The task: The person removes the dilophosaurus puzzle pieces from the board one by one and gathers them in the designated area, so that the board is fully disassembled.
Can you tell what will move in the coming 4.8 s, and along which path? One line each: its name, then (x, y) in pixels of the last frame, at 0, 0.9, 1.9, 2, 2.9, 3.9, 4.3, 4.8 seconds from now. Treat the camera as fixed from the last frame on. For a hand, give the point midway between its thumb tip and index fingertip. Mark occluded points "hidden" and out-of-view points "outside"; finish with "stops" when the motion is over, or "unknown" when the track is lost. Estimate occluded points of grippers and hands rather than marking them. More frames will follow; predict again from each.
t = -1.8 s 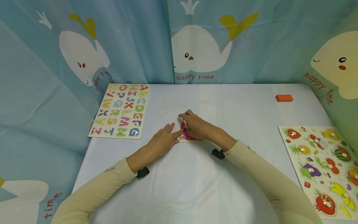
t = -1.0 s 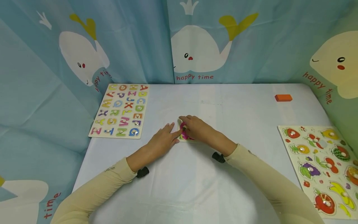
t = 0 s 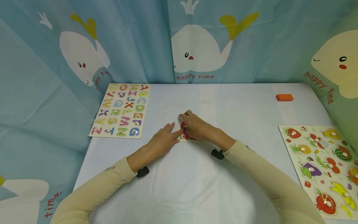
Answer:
pink dinosaur head puzzle piece: (183, 123) (183, 123) (184, 122) (184, 122) (212, 121) (218, 123) stops
right hand: (189, 123) (190, 124) (189, 122) (189, 122) (220, 118) (225, 120) (221, 119) (201, 122)

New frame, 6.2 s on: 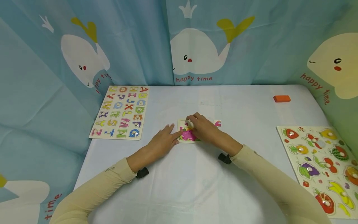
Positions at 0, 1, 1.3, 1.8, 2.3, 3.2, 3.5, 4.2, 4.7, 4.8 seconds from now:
mostly white puzzle piece with pink tab: (190, 124) (190, 123) (190, 124) (190, 125) (198, 126) (233, 124) stops
right hand: (196, 125) (196, 126) (196, 125) (196, 127) (204, 127) (243, 122) (241, 121) (223, 119) (205, 125) (205, 126)

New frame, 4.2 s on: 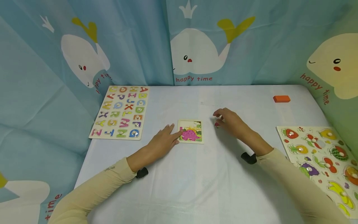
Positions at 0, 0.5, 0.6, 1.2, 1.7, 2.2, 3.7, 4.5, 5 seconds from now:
green foliage corner puzzle piece: (198, 125) (198, 125) (198, 125) (198, 125) (197, 125) (197, 124) (218, 114) (251, 126) (251, 125)
right hand: (223, 119) (205, 125) (205, 126) (204, 126) (203, 125) (203, 126) (225, 113) (261, 123) (260, 122)

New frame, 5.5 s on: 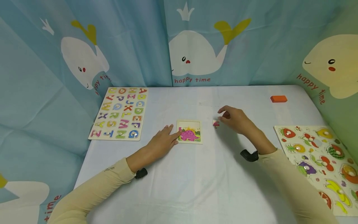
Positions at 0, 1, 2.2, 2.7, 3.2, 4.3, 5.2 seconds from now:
pink dinosaur neck puzzle piece: (182, 131) (182, 131) (182, 131) (182, 130) (182, 130) (185, 128) (216, 128)
right hand: (226, 116) (192, 132) (192, 132) (192, 131) (192, 131) (193, 128) (226, 128)

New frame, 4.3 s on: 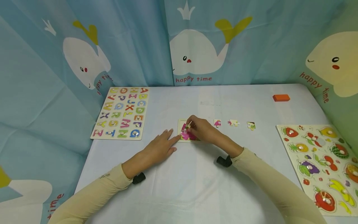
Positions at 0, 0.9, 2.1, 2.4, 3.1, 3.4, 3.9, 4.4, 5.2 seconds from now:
pink dinosaur neck puzzle piece: (186, 128) (217, 128) hidden hidden hidden hidden hidden hidden (219, 134)
pink and yellow dinosaur back puzzle piece: hidden (191, 131) (191, 131) (191, 131) (191, 130) (191, 130) (191, 129) (191, 128) (214, 124)
right hand: (194, 127) (227, 127) (217, 128) (204, 128) (198, 129) (198, 129) (198, 129) (198, 128) (224, 121)

